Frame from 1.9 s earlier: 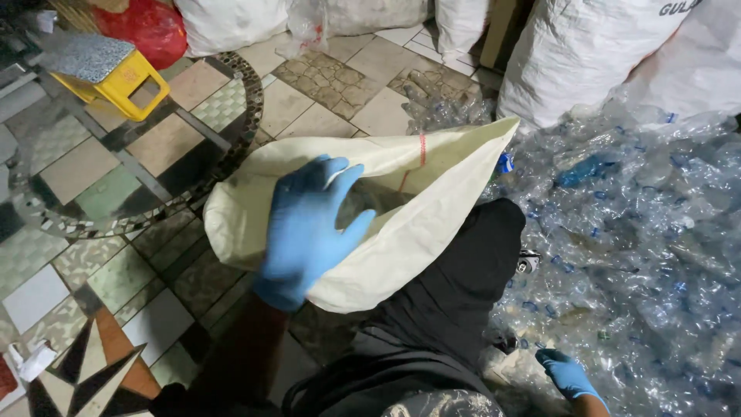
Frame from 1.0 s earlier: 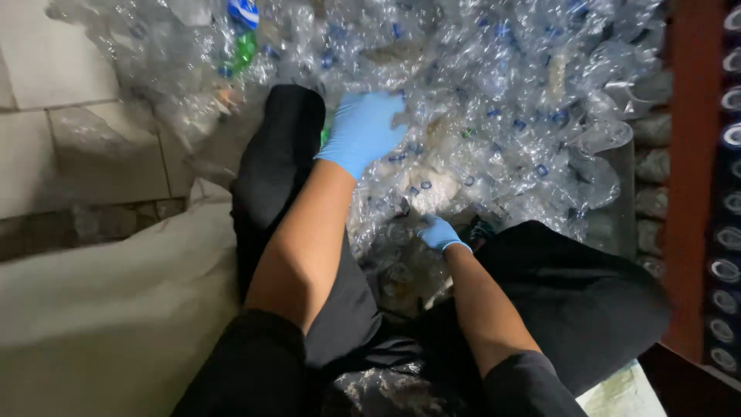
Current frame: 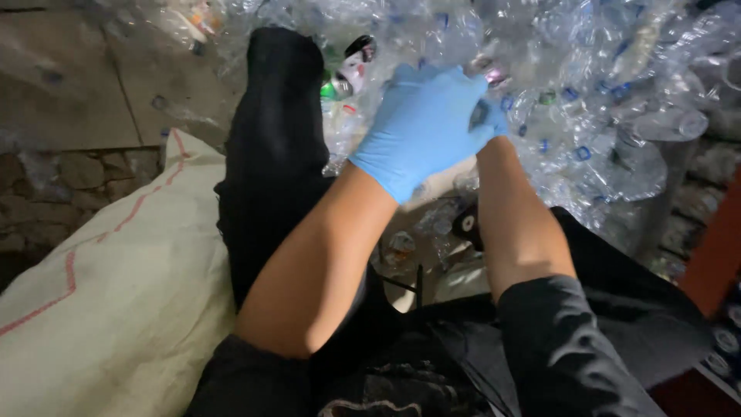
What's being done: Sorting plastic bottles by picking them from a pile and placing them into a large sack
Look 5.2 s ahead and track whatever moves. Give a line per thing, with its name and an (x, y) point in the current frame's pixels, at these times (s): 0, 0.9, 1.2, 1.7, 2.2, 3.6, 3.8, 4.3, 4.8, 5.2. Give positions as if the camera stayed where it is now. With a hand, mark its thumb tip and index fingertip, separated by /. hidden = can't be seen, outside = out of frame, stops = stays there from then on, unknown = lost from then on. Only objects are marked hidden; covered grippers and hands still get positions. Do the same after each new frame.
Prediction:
clear plastic bottle with blue neck: hidden (498, 195) (464, 275) (456, 299) (461, 299) (454, 249) (464, 268) outside hidden hidden
left hand: (478, 114)/(464, 117) (556, 245)/(561, 200) (489, 307)/(507, 304) (459, 315)/(463, 307) (466, 288)/(465, 290) (470, 275)/(457, 261) (487, 299)/(470, 259) outside outside outside
right hand: outside (523, 220)/(481, 209) (535, 313)/(523, 239) (470, 269)/(471, 251) (476, 291)/(479, 271) (456, 220)/(459, 225) (488, 257)/(481, 234) (494, 250)/(480, 246) (462, 250)/(446, 239) (439, 241)/(433, 230)

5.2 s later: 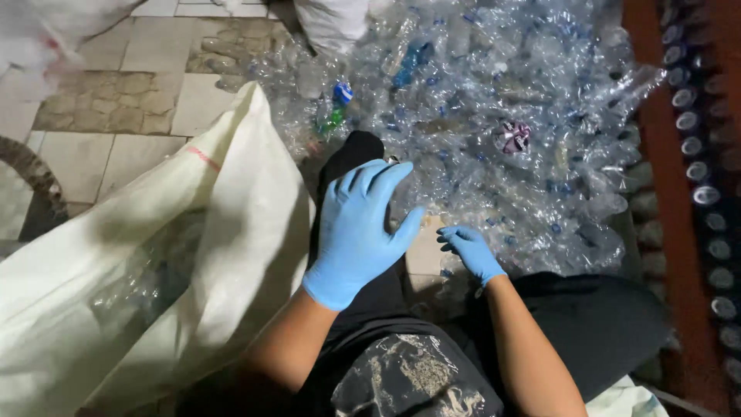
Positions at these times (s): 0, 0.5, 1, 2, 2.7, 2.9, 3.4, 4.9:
clear plastic bottle with blue neck: hidden hidden hidden (458, 214) (452, 253) (454, 255) (456, 255) hidden
left hand: (417, 210)/(408, 167) (453, 146)/(448, 132) (461, 132)/(456, 122) (498, 207)/(485, 195) (458, 261)/(467, 260) (464, 276)/(463, 238) (445, 252)/(459, 228) (169, 322)/(104, 273)
right hand: (442, 235)/(438, 233) (414, 282)/(420, 283) (426, 215)/(441, 224) (476, 222)/(480, 204) (471, 237)/(467, 230) (464, 236)/(461, 240) (461, 233)/(473, 257) unknown

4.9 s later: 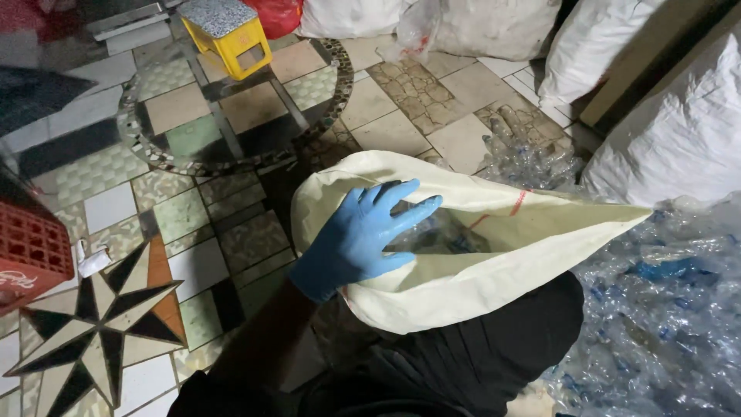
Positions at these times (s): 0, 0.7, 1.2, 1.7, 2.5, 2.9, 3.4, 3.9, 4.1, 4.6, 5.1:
left hand: (409, 256)/(437, 202) (453, 292)/(473, 248) outside outside (626, 414)/(621, 402) outside/(655, 388) outside outside outside outside/(591, 408) outside

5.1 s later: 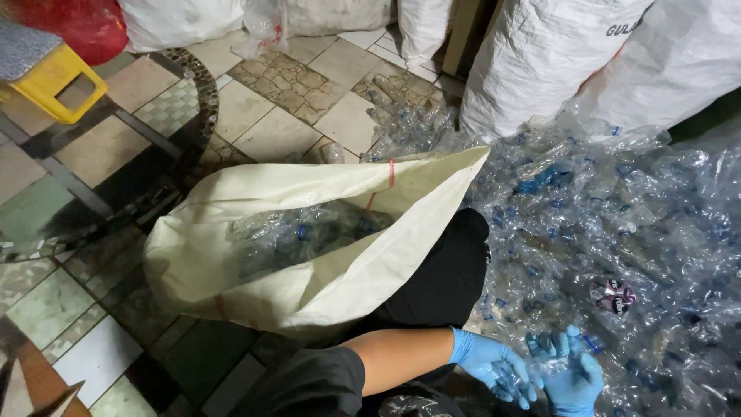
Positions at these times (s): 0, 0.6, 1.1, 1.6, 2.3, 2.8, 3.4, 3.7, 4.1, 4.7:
clear plastic bottle with blue neck: (544, 364) (525, 345) (518, 333) hidden hidden hidden hidden hidden hidden hidden
left hand: (526, 377)/(540, 392) (513, 360)/(514, 345) (472, 351)/(467, 320) (308, 265)/(295, 219) (540, 337)/(542, 333) (549, 314)/(545, 307) (555, 324)/(545, 313) (561, 316)/(555, 304) (561, 302)/(580, 271) (498, 374)/(512, 373)
right hand: (582, 354)/(567, 331) (542, 322)/(539, 325) (583, 330)/(572, 327) (569, 313)/(552, 302) (543, 321)/(532, 314) (489, 336)/(496, 331) (578, 289)/(594, 287) (609, 278)/(611, 272) (578, 298)/(584, 291) (506, 207)/(505, 208)

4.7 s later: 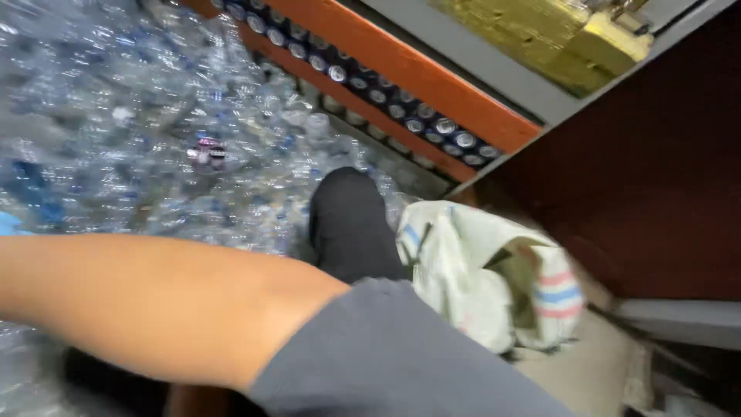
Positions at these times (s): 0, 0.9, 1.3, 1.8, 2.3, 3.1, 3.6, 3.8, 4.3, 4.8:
clear plastic bottle with blue neck: hidden (214, 264) (236, 248) (197, 286) outside outside hidden hidden hidden hidden
left hand: (279, 285)/(279, 268) (229, 286)/(241, 267) (243, 270)/(248, 262) (206, 343)/(166, 305) outside outside (116, 228)/(102, 225) (119, 226)/(113, 224) (124, 216)/(111, 215) (137, 213)/(132, 215)
right hand: (53, 265)/(60, 262) (196, 239)/(167, 226) (227, 208)/(222, 209) (215, 226)/(190, 230) (216, 196)/(187, 216) (210, 227)/(200, 227) (241, 292)/(240, 289) (231, 274)/(236, 267) (183, 204)/(172, 203) (175, 162)/(182, 153)

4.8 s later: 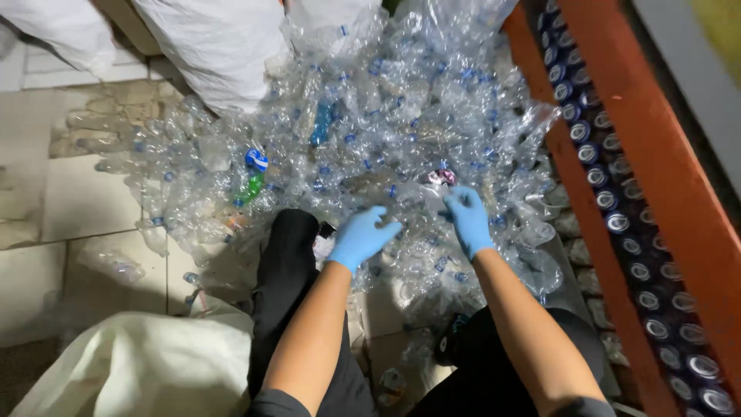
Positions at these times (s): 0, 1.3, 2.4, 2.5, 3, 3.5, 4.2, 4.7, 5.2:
clear plastic bottle with blue neck: (431, 204) (396, 317) (398, 325) (398, 324) (398, 346) (361, 400) hidden hidden hidden
left hand: (405, 226)/(389, 214) (411, 345)/(414, 337) (406, 337)/(413, 321) (404, 331)/(410, 317) (423, 350)/(418, 337) outside/(339, 404) outside (375, 367)/(372, 338) (385, 253)/(377, 245)
right hand: (440, 199)/(447, 194) (389, 309)/(396, 307) (392, 311)/(394, 300) (393, 309)/(396, 299) (401, 340)/(392, 305) (424, 287)/(411, 282) (415, 285)/(403, 283) (407, 290)/(400, 284) (396, 291)/(397, 287)

